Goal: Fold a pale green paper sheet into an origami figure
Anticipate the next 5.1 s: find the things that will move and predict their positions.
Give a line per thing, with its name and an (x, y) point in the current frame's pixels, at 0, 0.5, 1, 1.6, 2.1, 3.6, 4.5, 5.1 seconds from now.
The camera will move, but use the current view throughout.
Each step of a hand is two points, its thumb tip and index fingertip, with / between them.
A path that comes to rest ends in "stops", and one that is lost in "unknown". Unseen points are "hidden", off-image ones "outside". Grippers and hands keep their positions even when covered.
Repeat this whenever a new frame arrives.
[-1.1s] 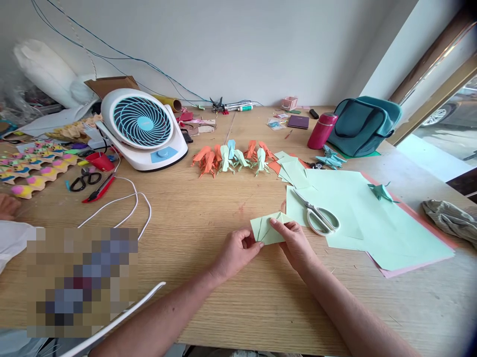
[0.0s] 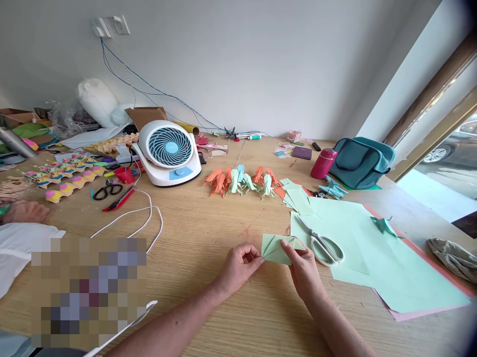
folded pale green paper: (279, 249) (280, 249) (280, 250) (273, 253) (268, 254) (267, 244) (265, 236) (265, 243)
left hand: (264, 259)/(258, 264) (267, 260)/(260, 265) (266, 263)/(259, 267) (270, 264)/(266, 257) (264, 263)/(265, 259) (261, 251)/(252, 260) (255, 243)/(247, 251) (254, 240)/(251, 248)
right hand: (283, 242)/(279, 243) (285, 242)/(280, 240) (284, 243)/(279, 244) (277, 247)/(277, 254) (272, 251)/(271, 258) (270, 249)/(270, 259) (298, 234)/(296, 228) (279, 247)/(280, 239)

